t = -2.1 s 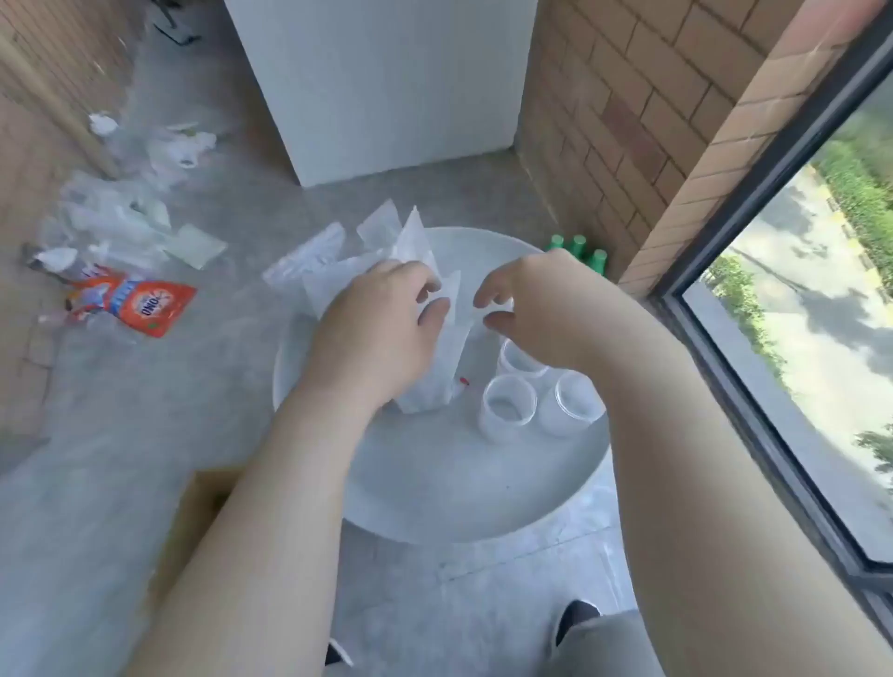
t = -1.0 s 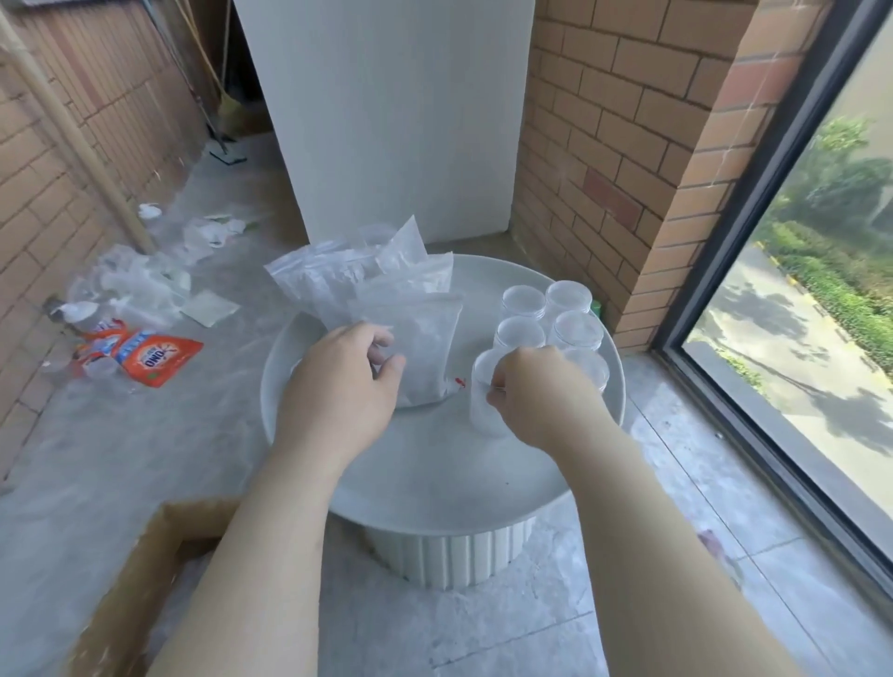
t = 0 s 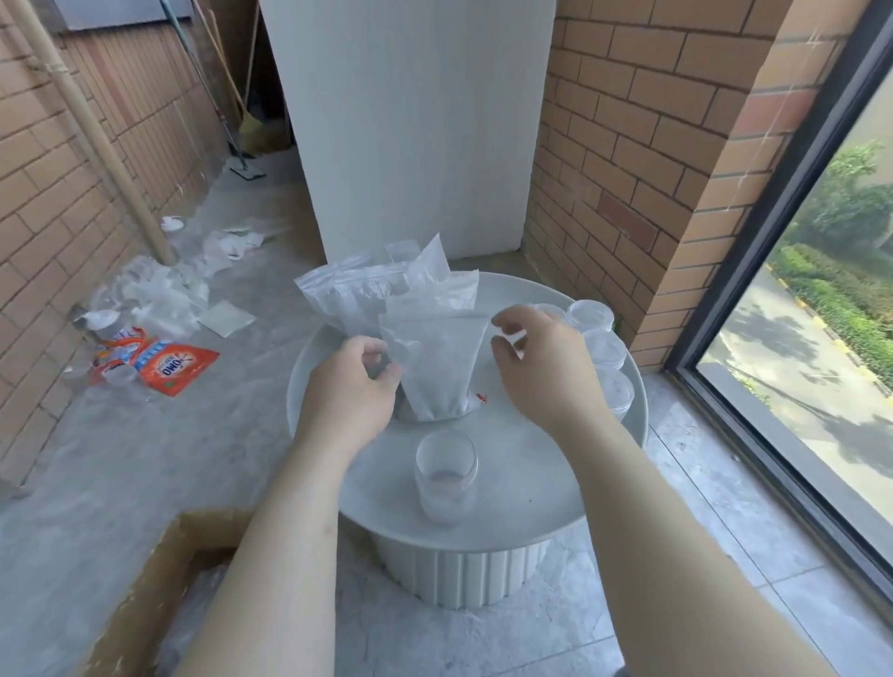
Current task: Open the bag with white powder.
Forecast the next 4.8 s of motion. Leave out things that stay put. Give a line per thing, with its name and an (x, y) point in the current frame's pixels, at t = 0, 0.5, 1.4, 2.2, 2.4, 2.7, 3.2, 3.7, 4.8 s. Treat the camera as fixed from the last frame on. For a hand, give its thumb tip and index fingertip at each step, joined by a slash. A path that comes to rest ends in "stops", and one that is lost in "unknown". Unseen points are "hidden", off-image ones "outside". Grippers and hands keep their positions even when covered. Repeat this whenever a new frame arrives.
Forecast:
zip bag of white powder: (437, 366) (445, 376) (502, 415) (505, 425) (504, 423) (503, 426) (503, 427) (500, 430) (504, 416)
left hand: (393, 360)/(390, 347) (410, 351)/(418, 346) (475, 334)/(460, 336) (481, 348)/(460, 338) (472, 355)/(456, 338) (487, 344)/(459, 339) (479, 364)/(453, 341) (476, 364)/(444, 340) (454, 366)/(445, 339)
right hand: (501, 338)/(494, 319) (476, 327)/(473, 304) (513, 358)/(511, 385) (494, 373)/(500, 390) (495, 374)/(500, 391) (492, 374)/(505, 403) (498, 370)/(510, 403) (489, 375)/(505, 410) (558, 344)/(552, 368)

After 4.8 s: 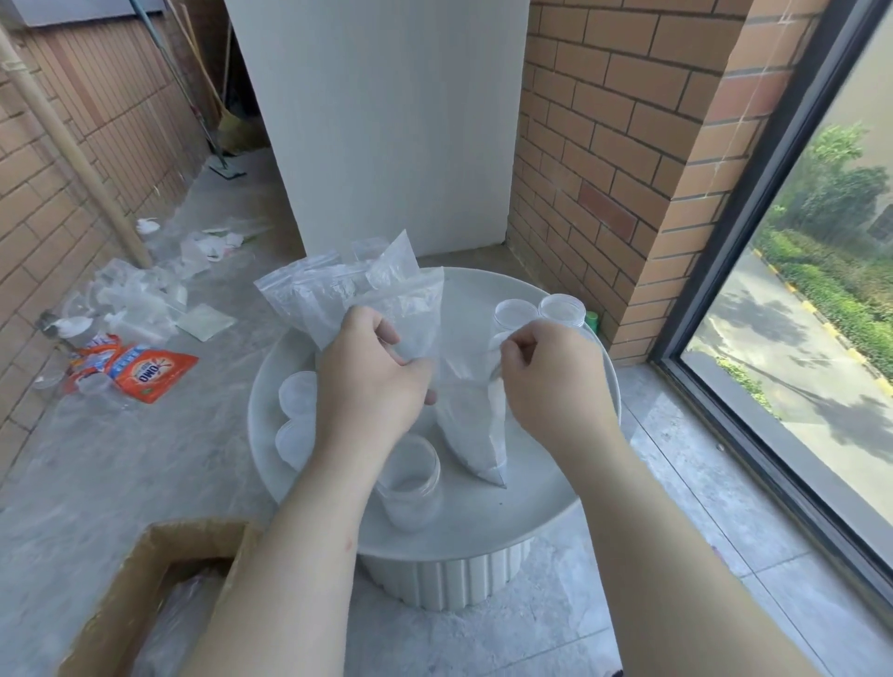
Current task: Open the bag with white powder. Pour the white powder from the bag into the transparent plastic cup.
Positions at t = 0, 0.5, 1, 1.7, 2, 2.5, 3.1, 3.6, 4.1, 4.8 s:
transparent plastic cup: (410, 483) (410, 483) (410, 483) (410, 483) (410, 483) (414, 481) (413, 465) (412, 448) stops
zip bag of white powder: (472, 417) (499, 371) (590, 312) (555, 319) (551, 315) (546, 290) (541, 302) (505, 332) (492, 350) (482, 360)
left hand: (410, 369)/(397, 341) (436, 299)/(425, 274) (558, 176)/(557, 128) (503, 307)/(493, 263) (461, 322)/(447, 273) (432, 526)/(415, 403) (487, 407)/(458, 360) (540, 403)/(531, 374) (530, 402)/(524, 368) (539, 405)/(522, 362)
right hand: (519, 342)/(512, 368) (583, 330)/(567, 350) (615, 339)/(539, 374) (635, 312)/(568, 328) (662, 297)/(584, 338) (671, 287)/(598, 317) (674, 277)/(625, 344) (635, 283)/(587, 341) (602, 290)/(567, 338) (583, 294)/(569, 345)

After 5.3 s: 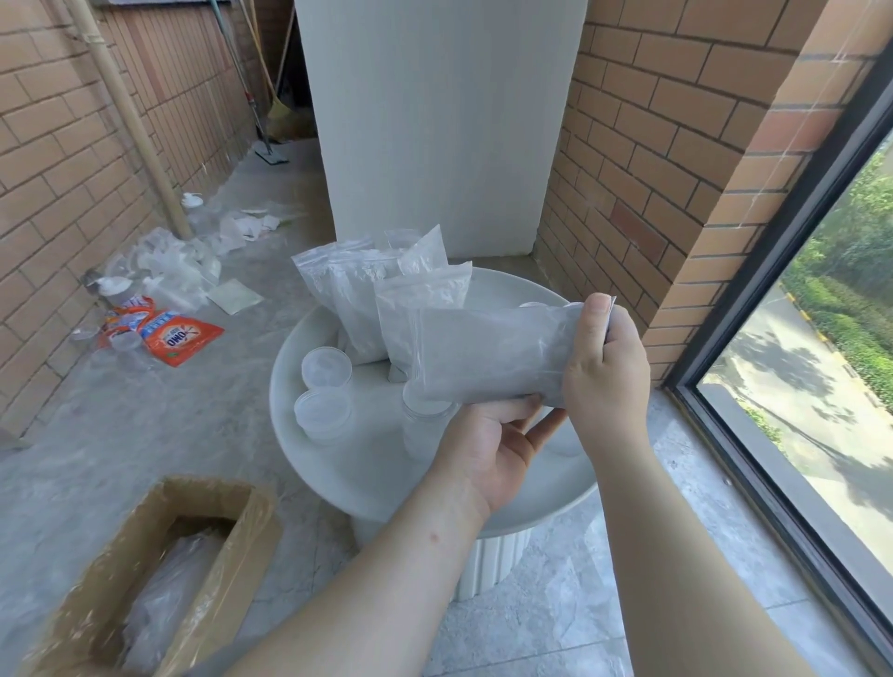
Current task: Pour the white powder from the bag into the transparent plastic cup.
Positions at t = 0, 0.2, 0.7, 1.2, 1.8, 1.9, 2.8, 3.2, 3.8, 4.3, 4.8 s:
zip bag of white powder: (495, 353) (496, 353) (496, 358) (504, 355) (505, 355) (504, 355) (493, 348) (487, 349) (485, 352) (477, 351) (474, 351)
right hand: (602, 295)/(582, 341) (604, 296)/(577, 341) (620, 292)/(566, 319) (661, 288)/(562, 297) (614, 311)/(583, 305) (610, 306)/(586, 305) (595, 287)/(581, 298) (584, 288)/(568, 296) (577, 295)/(562, 309) (568, 304)/(556, 317) (568, 300)/(557, 313)

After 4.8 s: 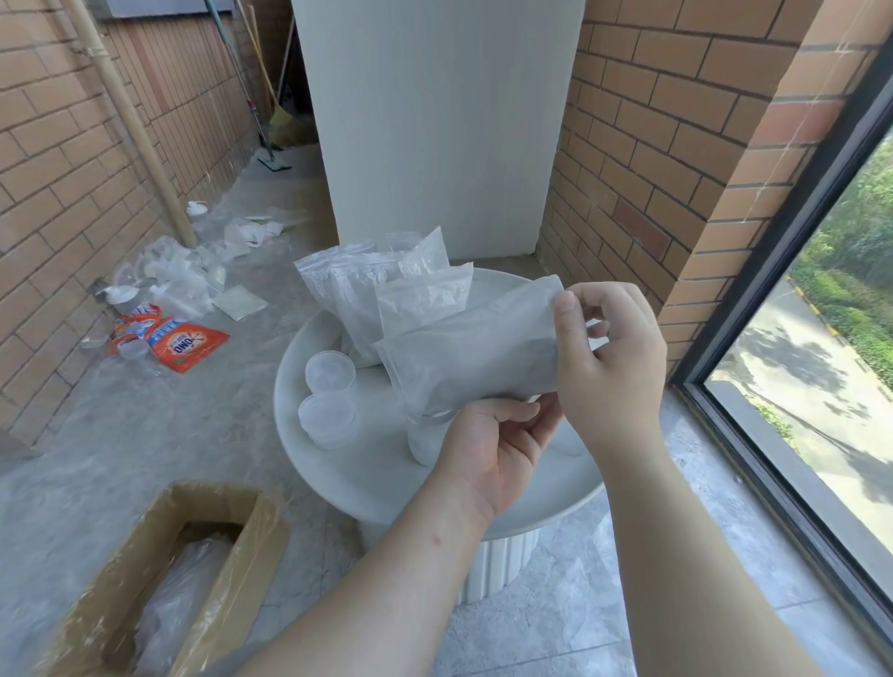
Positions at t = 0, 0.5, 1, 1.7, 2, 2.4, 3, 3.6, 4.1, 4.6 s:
left hand: (547, 416)/(556, 367) (547, 413)/(553, 369) (554, 412)/(563, 367) (550, 402)/(562, 358) (554, 398)/(561, 358) (552, 394)/(559, 361) (550, 393)/(554, 362) (563, 401)/(564, 366) (556, 400)/(560, 374) (555, 396)/(559, 376)

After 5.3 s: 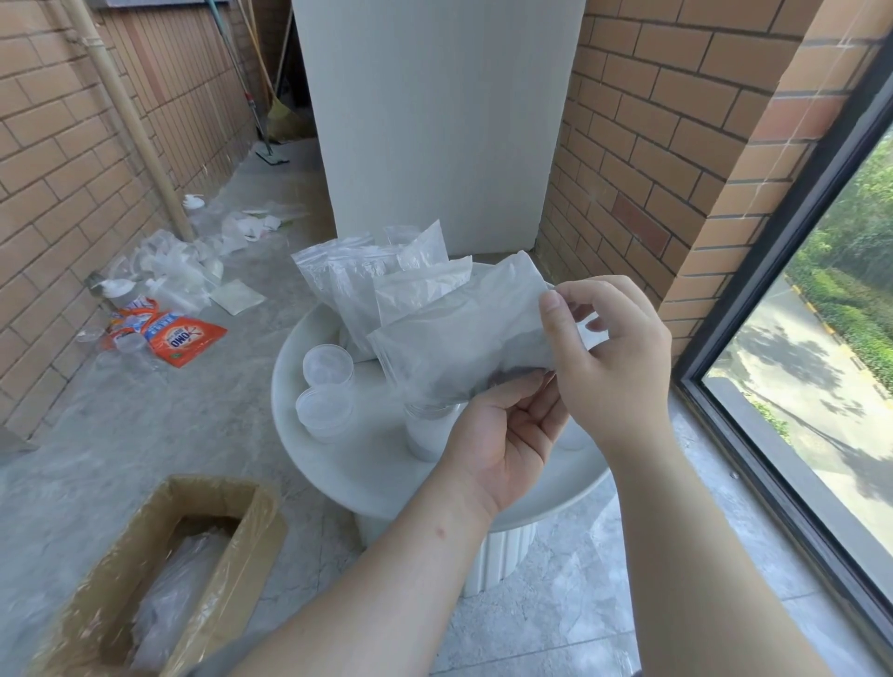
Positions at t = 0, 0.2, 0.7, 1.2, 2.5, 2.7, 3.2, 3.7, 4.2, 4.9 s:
left hand: (554, 381)/(561, 363) (554, 380)/(561, 360) (553, 380)/(564, 359) (550, 377)/(562, 352) (564, 394)/(558, 365) (563, 394)/(560, 380) (563, 380)/(570, 358) stops

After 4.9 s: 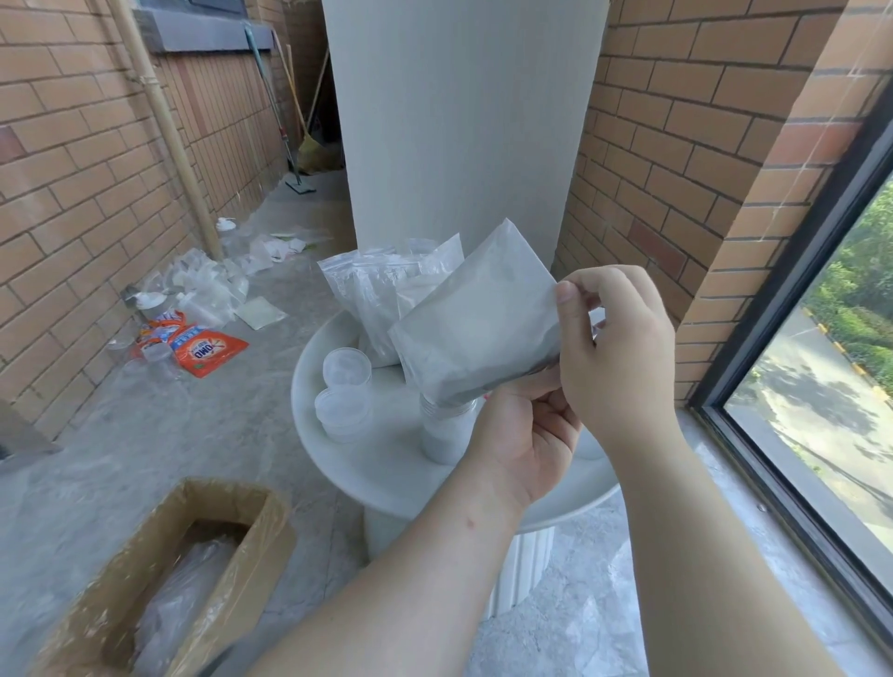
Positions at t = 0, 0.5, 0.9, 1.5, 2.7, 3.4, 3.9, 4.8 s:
zip bag of white powder: (480, 318) (483, 316) (490, 311) (498, 310) (492, 313) (485, 315) stops
right hand: (573, 288)/(565, 295) (579, 285)/(570, 291) (587, 281)/(577, 289) (591, 282)/(581, 290) (587, 281)/(578, 289) (570, 287)/(562, 292) stops

